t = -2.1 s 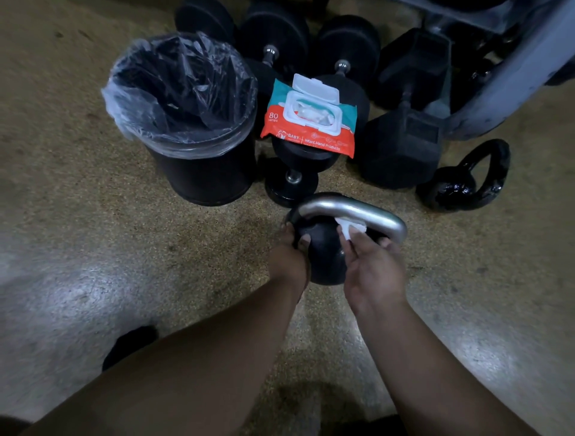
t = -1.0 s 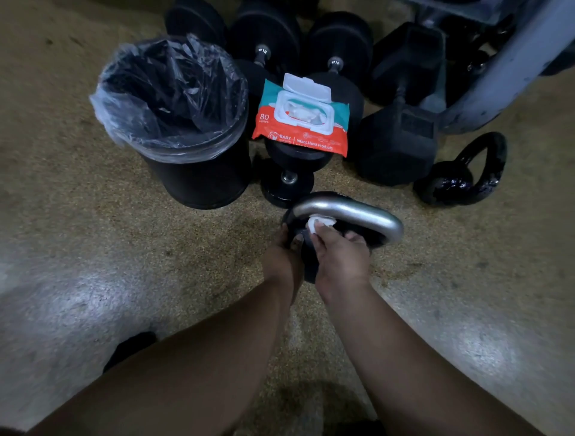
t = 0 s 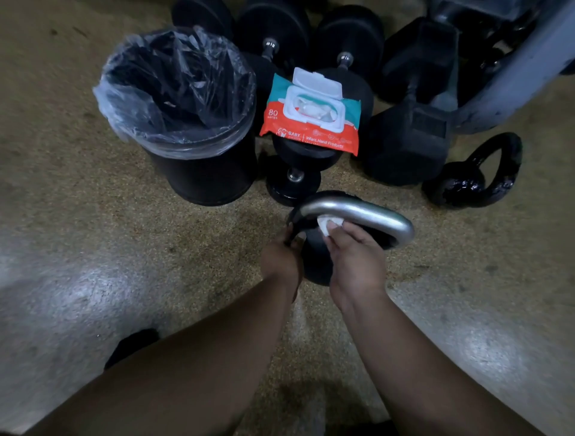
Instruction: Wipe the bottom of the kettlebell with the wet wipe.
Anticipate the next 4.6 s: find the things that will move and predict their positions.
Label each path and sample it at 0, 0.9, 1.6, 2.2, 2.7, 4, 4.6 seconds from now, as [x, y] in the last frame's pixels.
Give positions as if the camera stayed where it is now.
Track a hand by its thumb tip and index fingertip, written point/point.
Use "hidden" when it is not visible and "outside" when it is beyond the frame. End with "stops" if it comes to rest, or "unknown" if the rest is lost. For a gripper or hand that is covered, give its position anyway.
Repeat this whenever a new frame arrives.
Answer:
right hand: [327, 226]/[333, 222] [314, 222]/[323, 219] [321, 223]/[330, 221] [313, 224]/[322, 220] [323, 225]/[331, 222] [315, 221]/[321, 219] [329, 226]/[332, 222]

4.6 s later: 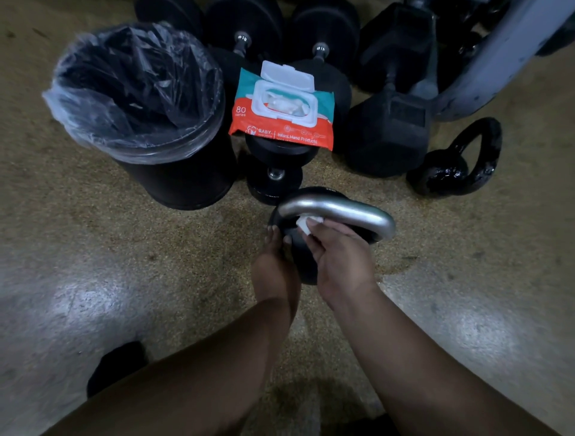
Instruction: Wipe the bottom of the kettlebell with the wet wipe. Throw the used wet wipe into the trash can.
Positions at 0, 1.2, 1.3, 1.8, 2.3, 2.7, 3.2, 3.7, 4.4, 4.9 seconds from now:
white wet wipe: [308, 223] [300, 222] [297, 223] [301, 224] [300, 222] [303, 222] [296, 221] [301, 224] [314, 213] [256, 133]
left hand: [283, 237]/[277, 226] [284, 235]/[283, 227] [287, 232]/[284, 229] [286, 238]/[280, 226] [284, 236]/[280, 227] [284, 238]/[277, 225] [285, 231]/[284, 232] [280, 241]/[280, 229] [301, 207]/[301, 206] [247, 123]/[246, 119]
right hand: [307, 225]/[310, 221] [296, 224]/[304, 219] [291, 223]/[299, 219] [297, 226]/[306, 222] [299, 225]/[302, 218] [301, 225]/[306, 220] [293, 221]/[296, 217] [301, 228]/[305, 222] [315, 224]/[319, 215] [287, 127]/[301, 114]

